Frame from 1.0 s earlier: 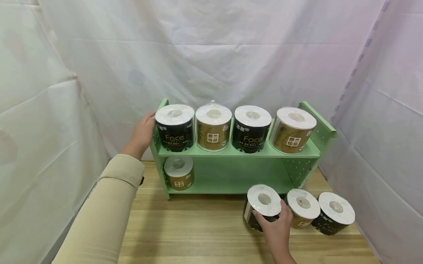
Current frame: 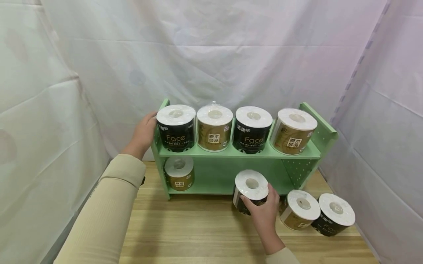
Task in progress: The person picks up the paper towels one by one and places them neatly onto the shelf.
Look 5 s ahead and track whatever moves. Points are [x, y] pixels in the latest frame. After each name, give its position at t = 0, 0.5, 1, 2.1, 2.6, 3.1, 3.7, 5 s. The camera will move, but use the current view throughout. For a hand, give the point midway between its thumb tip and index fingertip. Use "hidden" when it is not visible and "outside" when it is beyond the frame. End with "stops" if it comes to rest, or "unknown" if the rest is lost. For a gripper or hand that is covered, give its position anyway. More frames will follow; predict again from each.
black-wrapped paper roll: [250, 192] [242, 188] [237, 185] [225, 180] [220, 177] [218, 177] [216, 176] [211, 174]
right hand: [255, 191] [247, 186] [241, 182] [227, 176] [223, 174] [219, 172] [217, 170] [212, 168]

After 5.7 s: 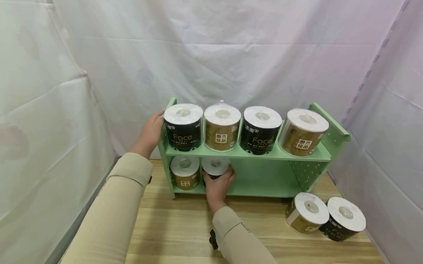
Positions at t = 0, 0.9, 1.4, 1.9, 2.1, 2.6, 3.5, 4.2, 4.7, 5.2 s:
right hand: [217, 167] [221, 169] [229, 170] [238, 175] [241, 177] [250, 182] [272, 186] [289, 192] [299, 198] [309, 205]

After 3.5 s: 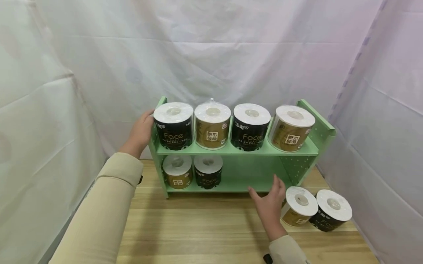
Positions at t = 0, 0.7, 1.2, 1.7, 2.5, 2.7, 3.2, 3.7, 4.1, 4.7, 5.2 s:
right hand: [263, 182] [279, 187] [289, 193] [298, 199] [308, 209] stops

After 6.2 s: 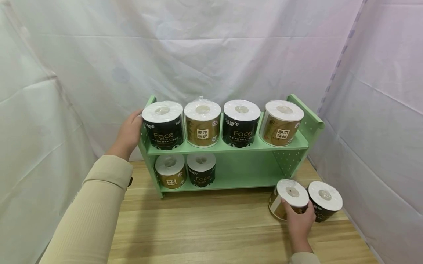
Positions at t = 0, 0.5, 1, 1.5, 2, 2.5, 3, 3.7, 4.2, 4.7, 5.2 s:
gold-wrapped paper roll: [288, 199] [288, 196] [285, 192] [284, 190] [280, 186] [274, 183] [267, 179] [258, 175] [253, 173] [249, 171] [244, 170]
right hand: [298, 200] [297, 197] [295, 193] [293, 191] [288, 186] [281, 183] [274, 179] [262, 174] [258, 172] [252, 169] [248, 168]

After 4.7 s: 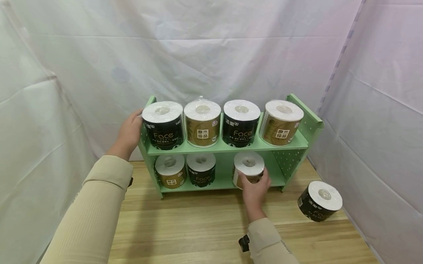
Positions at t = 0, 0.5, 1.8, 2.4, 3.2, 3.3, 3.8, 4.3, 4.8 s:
gold-wrapped paper roll: [249, 171] [244, 170] [236, 170] stops
right hand: [252, 169] [248, 168] [239, 167] [237, 166] [238, 166] [238, 166] [238, 166] [240, 169] [242, 174]

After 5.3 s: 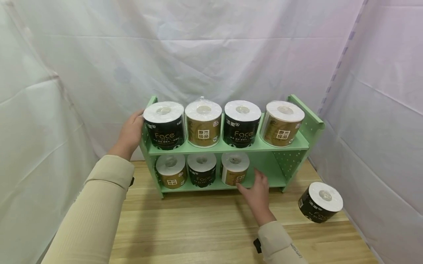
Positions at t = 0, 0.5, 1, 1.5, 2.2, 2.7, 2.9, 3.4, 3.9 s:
right hand: [246, 177] [251, 181] [256, 184] [264, 187] [276, 190] [291, 195] [297, 196] [311, 199] [325, 200]

